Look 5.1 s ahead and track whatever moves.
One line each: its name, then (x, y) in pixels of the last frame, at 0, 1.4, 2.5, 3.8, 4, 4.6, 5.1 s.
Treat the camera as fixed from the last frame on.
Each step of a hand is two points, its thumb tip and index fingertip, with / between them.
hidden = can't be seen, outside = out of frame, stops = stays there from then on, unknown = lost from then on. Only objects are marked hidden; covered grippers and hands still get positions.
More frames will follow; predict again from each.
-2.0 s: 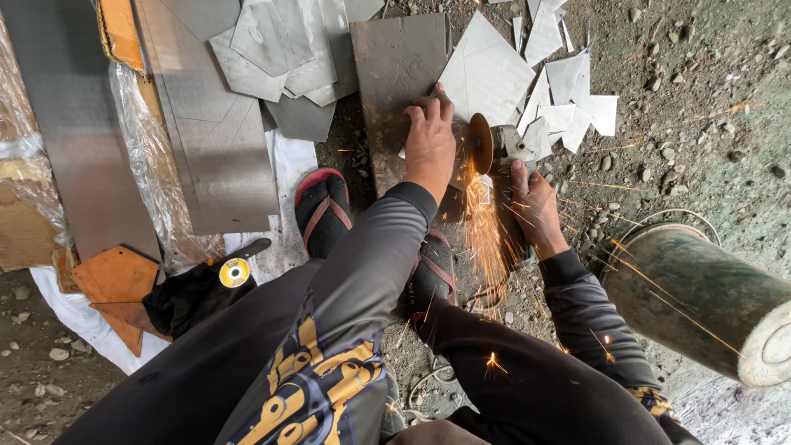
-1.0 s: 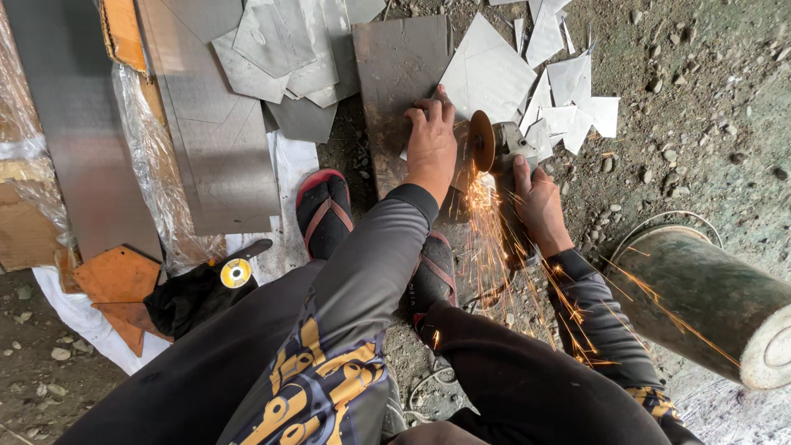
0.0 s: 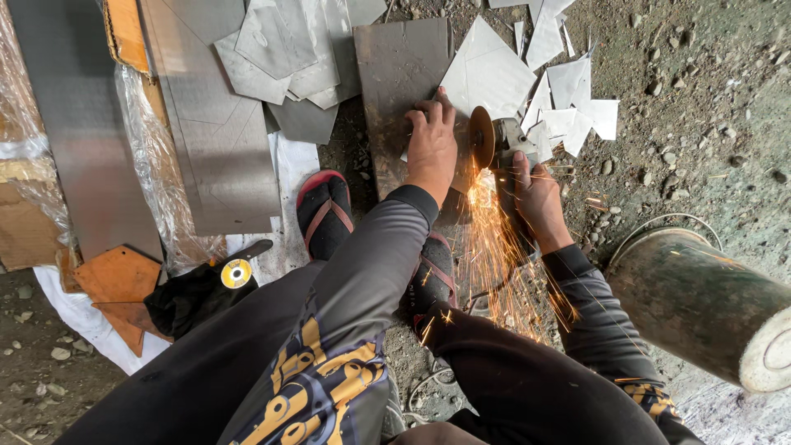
angle grinder: (510, 177) (512, 170) (511, 173) (511, 162) stops
right hand: (520, 156)/(519, 177) (521, 145)/(525, 168) (520, 147)/(525, 171) (519, 137)/(524, 161) stops

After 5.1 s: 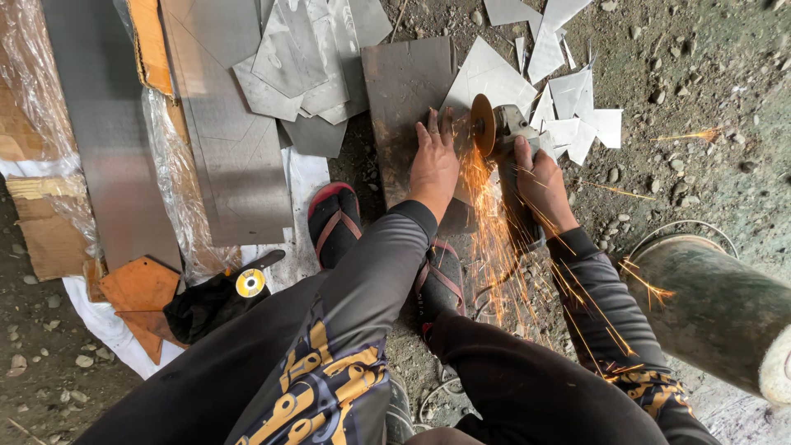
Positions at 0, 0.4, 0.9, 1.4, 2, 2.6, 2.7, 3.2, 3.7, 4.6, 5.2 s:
angle grinder: (512, 166) (513, 162) (513, 161) (512, 159) (512, 161) (511, 154) (511, 154) (512, 152) (513, 146) (512, 142) (512, 136)
right hand: (521, 140)/(526, 165) (521, 137)/(530, 161) (522, 137)/(529, 163) (521, 135)/(528, 157) (519, 135)/(527, 157) (520, 129)/(527, 158) (520, 129)/(527, 158) (520, 129)/(527, 157) (520, 121)/(525, 148) (517, 116)/(528, 146) (518, 110)/(529, 138)

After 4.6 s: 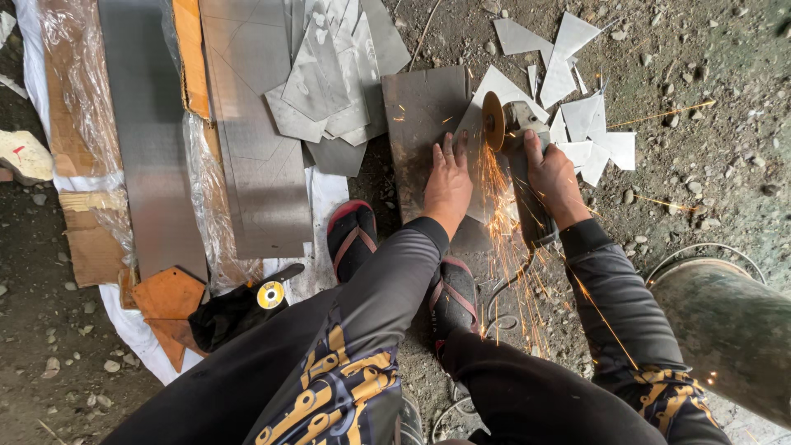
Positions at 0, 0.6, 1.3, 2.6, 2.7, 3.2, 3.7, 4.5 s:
triangular gray sheet metal piece: (477, 162) (477, 161) (478, 163) (479, 164) (479, 167) (479, 175) (478, 182) (477, 183)
left hand: (455, 177)/(459, 151) (456, 179)/(456, 158) (457, 178)/(458, 155) (455, 181)/(457, 158) (455, 181)/(458, 156) (452, 193)/(453, 176) (452, 200)/(452, 183) (453, 199)/(458, 175)
right hand: (529, 134)/(540, 163) (530, 129)/(542, 156) (530, 126)/(540, 154) (530, 122)/(536, 152) (528, 124)/(540, 154) (534, 138)/(542, 170) (531, 148)/(540, 179) (529, 145)/(539, 176)

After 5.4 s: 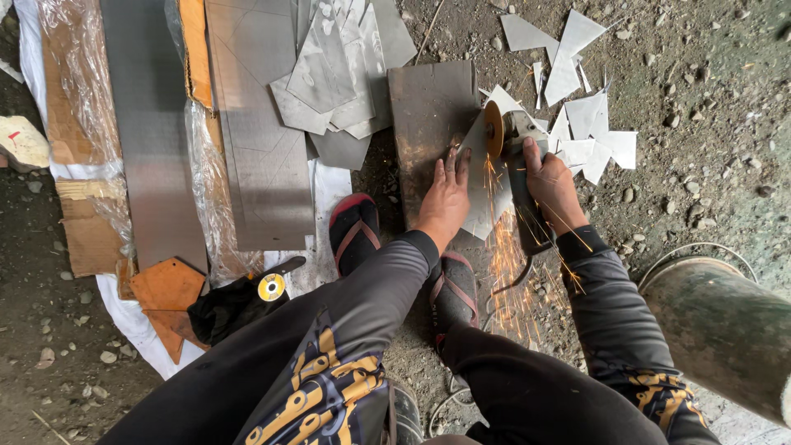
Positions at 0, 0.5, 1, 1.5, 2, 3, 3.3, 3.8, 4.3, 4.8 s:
angle grinder: (523, 166) (524, 161) (522, 159) (556, 203) (581, 261) (554, 271) (550, 270) (546, 270) stops
triangular gray sheet metal piece: (478, 177) (478, 177) (475, 178) (468, 177) (475, 183) (456, 204) (444, 211) stops
left hand: (452, 195)/(453, 176) (449, 196)/(452, 178) (452, 195)/(456, 172) (451, 170)/(468, 148) (473, 188)/(481, 143) (436, 202)/(473, 188) (426, 214)/(458, 200) (419, 222)/(447, 200) stops
right hand: (529, 142)/(539, 171) (531, 136)/(540, 168) (528, 135)/(538, 163) (579, 177)/(570, 200) (606, 237)/(585, 251) (573, 259)/(561, 272) (568, 260)/(562, 274) (563, 258)/(555, 271) stops

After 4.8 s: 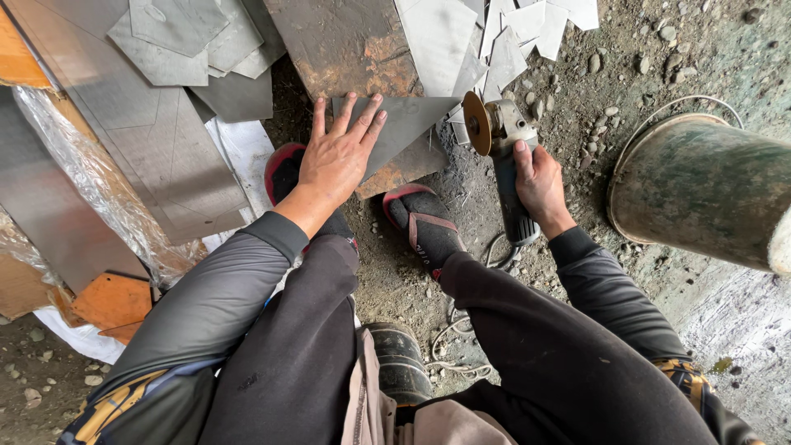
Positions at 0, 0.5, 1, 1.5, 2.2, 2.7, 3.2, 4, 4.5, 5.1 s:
angle grinder: (509, 161) (507, 158) (506, 154) (505, 154) (516, 162) (528, 173) (522, 172) (524, 173) (531, 173) (519, 170)
triangular gray sheet metal piece: (381, 127) (379, 129) (378, 130) (380, 128) (389, 127) (398, 151) (392, 173) (394, 175) (363, 87) (382, 89)
left hand: (360, 147)/(382, 111) (358, 147)/(380, 112) (359, 148)/(380, 113) (360, 147)/(380, 112) (383, 122)/(391, 93) (401, 153)/(398, 123) (387, 174)/(369, 155) (374, 185)/(358, 183) (366, 126)/(367, 131) (385, 128)/(396, 137)
right hand: (521, 143)/(521, 163) (520, 139)/(518, 158) (517, 134)/(515, 150) (514, 133)/(521, 155) (530, 141)/(523, 163) (551, 154)/(536, 177) (542, 150)/(528, 172) (545, 153)/(532, 176) (552, 152)/(540, 174) (537, 152)/(532, 174)

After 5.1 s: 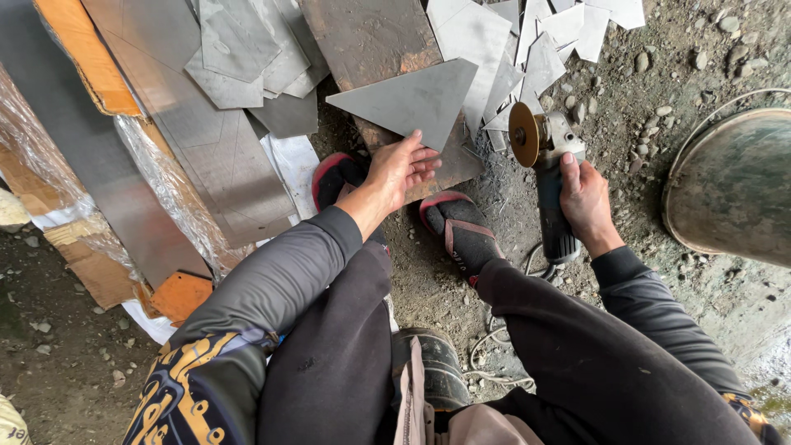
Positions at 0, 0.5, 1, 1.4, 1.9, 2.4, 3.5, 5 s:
angle grinder: (551, 174) (545, 176) (538, 173) (533, 166) (522, 157) (519, 155) (519, 145) (520, 138)
left hand: (418, 135)/(428, 144) (424, 135)/(430, 150) (426, 137)/(430, 152) (419, 140)/(418, 126) (414, 149)/(419, 119) (414, 149)/(418, 119) (414, 153)/(415, 129) (415, 154)/(414, 136)
right hand: (569, 155)/(564, 178) (560, 160)/(559, 177) (551, 159)/(548, 169) (542, 148)/(543, 155) (526, 139)/(529, 141) (522, 134)/(526, 137) (526, 125)/(535, 145) (528, 119)/(532, 141)

